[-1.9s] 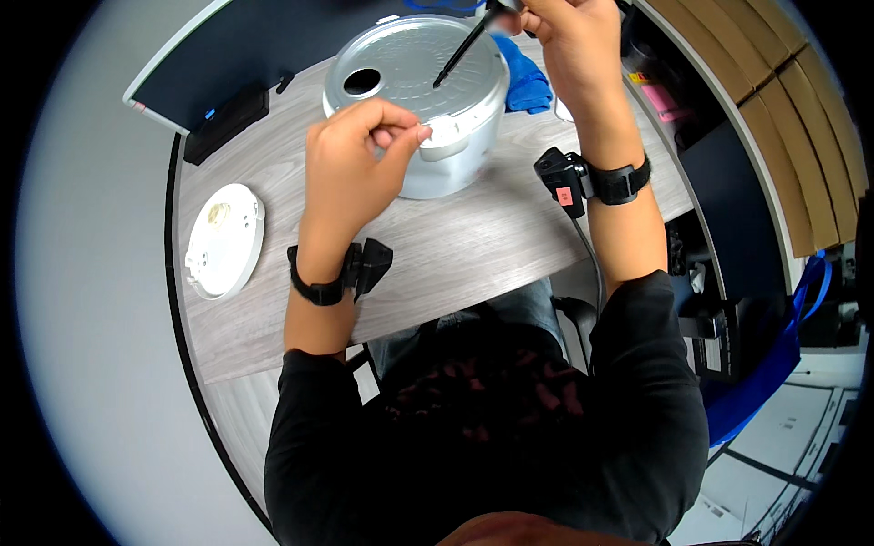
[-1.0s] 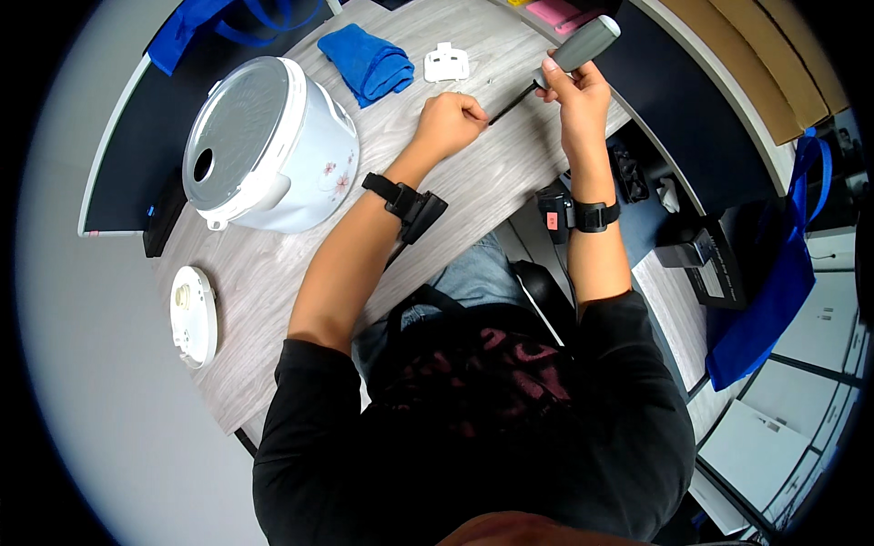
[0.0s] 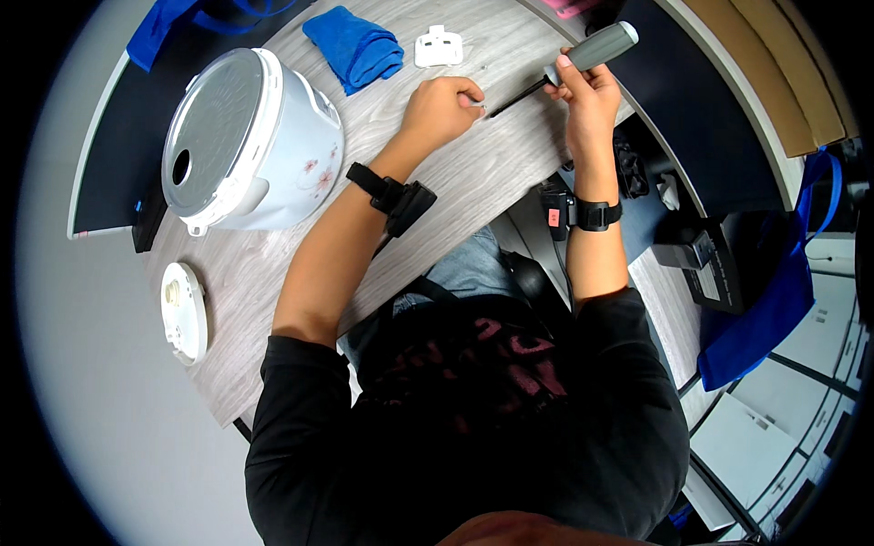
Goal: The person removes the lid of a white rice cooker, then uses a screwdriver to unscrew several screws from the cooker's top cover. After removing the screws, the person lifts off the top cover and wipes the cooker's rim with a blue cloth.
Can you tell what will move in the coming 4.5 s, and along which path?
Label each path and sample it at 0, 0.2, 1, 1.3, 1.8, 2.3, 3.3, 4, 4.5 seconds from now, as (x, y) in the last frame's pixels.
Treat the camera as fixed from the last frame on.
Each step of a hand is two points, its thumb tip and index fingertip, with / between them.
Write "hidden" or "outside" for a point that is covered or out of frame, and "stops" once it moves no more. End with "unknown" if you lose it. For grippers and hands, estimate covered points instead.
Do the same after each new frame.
gray-handled screwdriver: (560, 71) (542, 63) (277, 135) (286, 111) (308, 71) (216, 114) (156, 129) (136, 139) (153, 115)
white rice cooker: (262, 145) (262, 145) (252, 165) (256, 157) (264, 163) (250, 170) (228, 189) stops
round silver metal cover: (214, 128) (214, 128) (207, 136) (217, 127) (222, 136) (202, 141) stops
left hand: (479, 113)/(477, 101) (460, 131)/(456, 110) (199, 212)/(173, 176) (223, 210)/(191, 174) (270, 214)/(223, 195) (257, 193)/(236, 172) (237, 173)/(232, 156) (239, 172)/(231, 167) (224, 167)/(239, 152)
right hand: (557, 57)/(556, 52) (535, 49)/(534, 43) (264, 159)/(253, 131) (272, 134)/(259, 103) (289, 85)/(286, 61) (189, 137)/(201, 105) (127, 140)/(126, 110) (128, 163)/(117, 131) (141, 151)/(132, 124)

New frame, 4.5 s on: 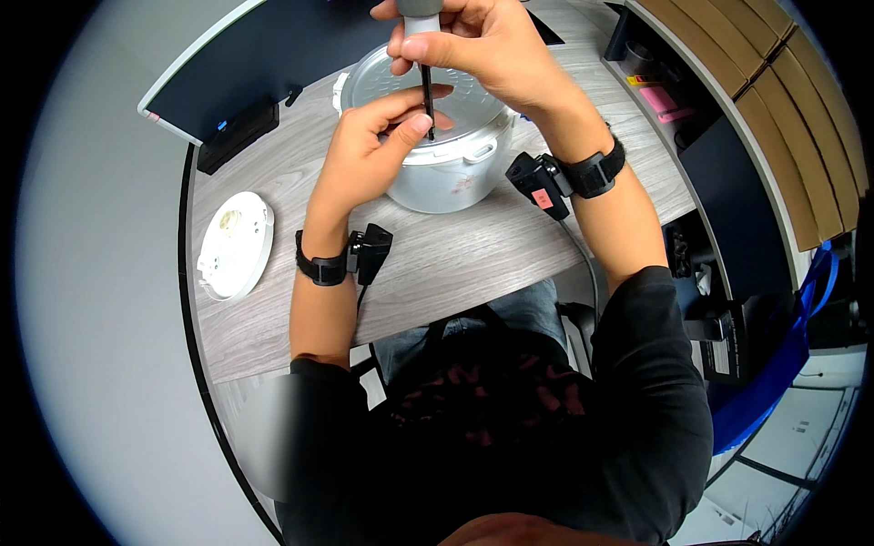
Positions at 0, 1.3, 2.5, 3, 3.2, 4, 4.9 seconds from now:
gray-handled screwdriver: (422, 30) (422, 33) (433, 34) (424, 38) (415, 35) (422, 55) (413, 61)
left hand: (436, 118)/(444, 114) (440, 126)/(440, 117) (442, 124)/(438, 115) (442, 124)/(431, 120) (443, 121)/(429, 117) (440, 135)/(437, 113) (429, 147)/(430, 124)
right hand: (398, 48)/(380, 20) (402, 32)/outside (386, 44)/(380, 2) (373, 49)/outside (380, 47)/outside (389, 32)/outside (387, 40)/outside

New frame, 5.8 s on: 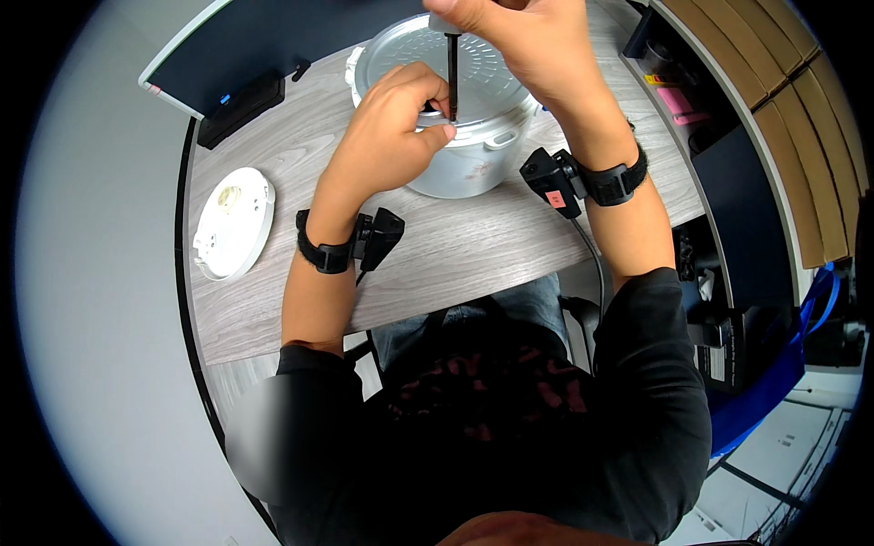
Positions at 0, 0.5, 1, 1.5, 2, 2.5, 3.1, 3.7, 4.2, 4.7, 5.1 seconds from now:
gray-handled screwdriver: (449, 29) (449, 22) (455, 24) (446, 11) (462, 24) (473, 16) (500, 1) (694, 123) (667, 146) (666, 154) (670, 157)
small silver screw: (453, 123) (453, 122) (452, 122) (450, 122) (453, 120) (450, 118) (454, 105) (619, 156) (606, 172) stops
left hand: (448, 128)/(445, 109) (447, 130)/(445, 108) (448, 129)/(439, 109) (445, 130)/(443, 106) (450, 126)/(440, 112) (449, 127)/(439, 113) (447, 110)/(444, 96) (610, 157)/(609, 155) (596, 172)/(590, 171) (600, 176)/(596, 174) (596, 179)/(588, 172)
right hand: outside outside (426, 2)/outside (418, 14)/outside outside (459, 5)/outside outside (707, 110)/(703, 104) (669, 132)/(672, 137) (665, 140)/(671, 140) (672, 143)/(675, 144)

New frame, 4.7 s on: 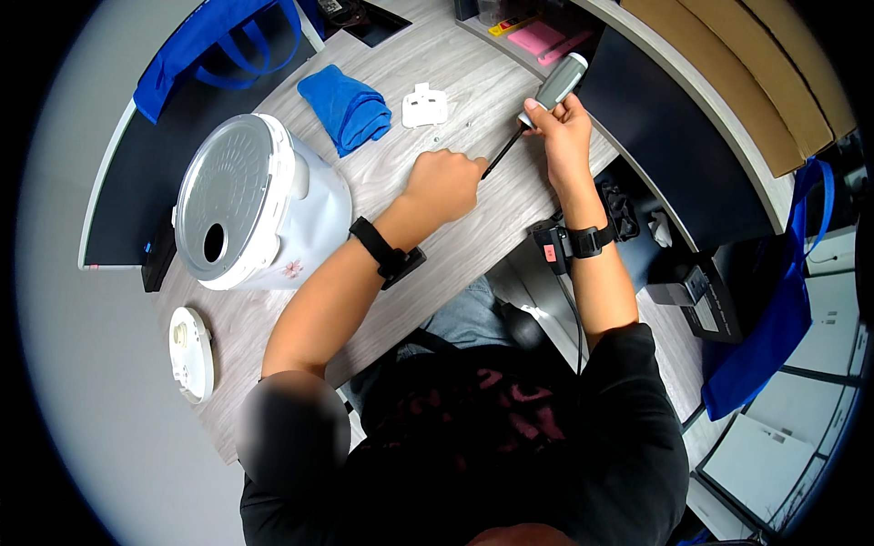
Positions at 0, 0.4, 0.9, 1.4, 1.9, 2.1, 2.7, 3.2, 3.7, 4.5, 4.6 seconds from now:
gray-handled screwdriver: (534, 115) (537, 117) (400, 141) (358, 161) (322, 173) (316, 167) (317, 172) (353, 169) (363, 172) (331, 185) (331, 185)
white rice cooker: (270, 205) (270, 205) (270, 205) (270, 205) (243, 228) (244, 225) (238, 212) (221, 222) (233, 204) stops
round silver metal cover: (224, 198) (224, 198) (224, 198) (224, 198) (197, 209) (200, 205) (201, 188) (189, 197) (201, 186) (210, 174) (210, 175)
left hand: (471, 177)/(468, 175) (459, 187)/(450, 182) (324, 290)/(314, 275) (271, 261)/(245, 240) (203, 279)/(185, 253) (205, 281)/(171, 245) (208, 259)/(169, 219) (219, 252)/(168, 215) (224, 244)/(176, 208) (209, 236)/(189, 201) (209, 236)/(189, 201)
right hand: (524, 100)/(534, 95) (531, 101)/(539, 98) (380, 140)/(387, 122) (337, 162)/(336, 146) (301, 176)/(304, 158) (297, 169)/(301, 154) (298, 172)/(303, 158) (329, 171)/(346, 133) (341, 172)/(358, 139) (270, 178)/(252, 126) (267, 180)/(252, 127)

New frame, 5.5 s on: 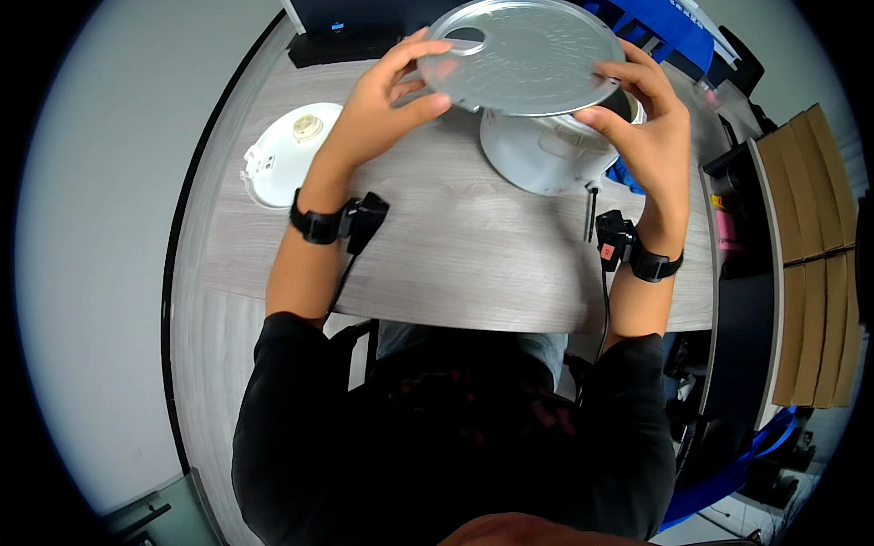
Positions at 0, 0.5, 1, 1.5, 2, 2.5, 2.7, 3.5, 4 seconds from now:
round silver metal cover: (522, 57) (424, 137) (414, 150) (407, 157) stops
blue cloth: (623, 172) (623, 172) (623, 172) (623, 172) (623, 172) (619, 142) (615, 141) (665, 188) (661, 203)
left hand: (447, 106)/(446, 49) (394, 191)/(386, 147) (388, 183)/(375, 150) (392, 199)/(377, 167) (509, 251)/(545, 212) (584, 239)/(587, 193) (577, 237)/(580, 203) (649, 182)/(640, 162) (634, 220)/(644, 158)
right hand: (570, 117)/(595, 71) (450, 180)/(471, 134) (437, 183)/(458, 157) (437, 196)/(448, 164) (556, 220)/(562, 194) (619, 147)/(642, 137) (610, 149)/(636, 141) (671, 213)/(686, 176) (634, 214)/(682, 169)

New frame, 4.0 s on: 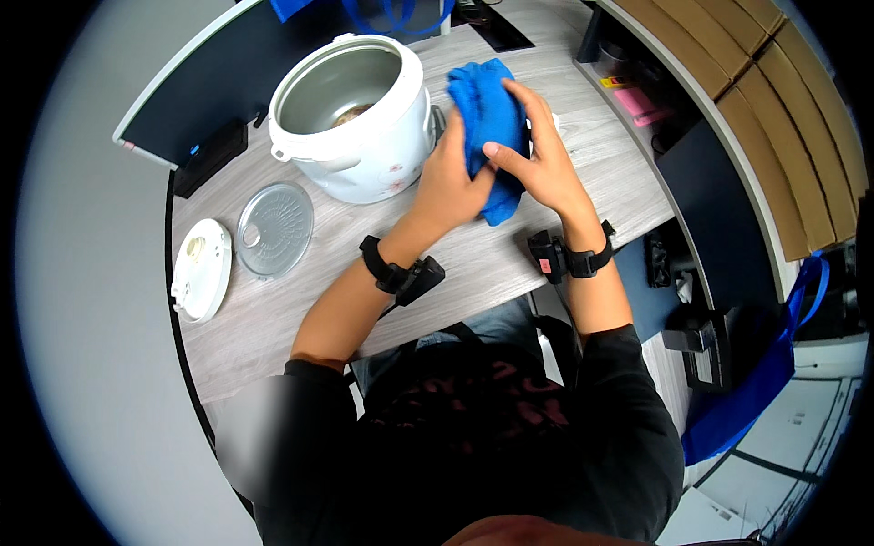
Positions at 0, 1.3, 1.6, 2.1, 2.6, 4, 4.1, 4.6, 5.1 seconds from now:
blue cloth: (490, 130) (436, 125) (425, 99) (405, 105) (371, 140) (423, 91) (419, 96) (426, 89) (399, 124)
left hand: (493, 162)/(462, 95) (458, 205)/(440, 129) (353, 165)/(327, 114) (371, 160)/(346, 130) (369, 154)/(348, 126) (375, 157)/(345, 136) stops
right hand: (481, 157)/(507, 78) (419, 128)/(416, 87) (425, 102)/(399, 68) (417, 114)/(391, 87) (397, 157)/(362, 115) (436, 95)/(403, 69) (435, 100)/(400, 74) (447, 97)/(407, 70) (428, 129)/(386, 98)

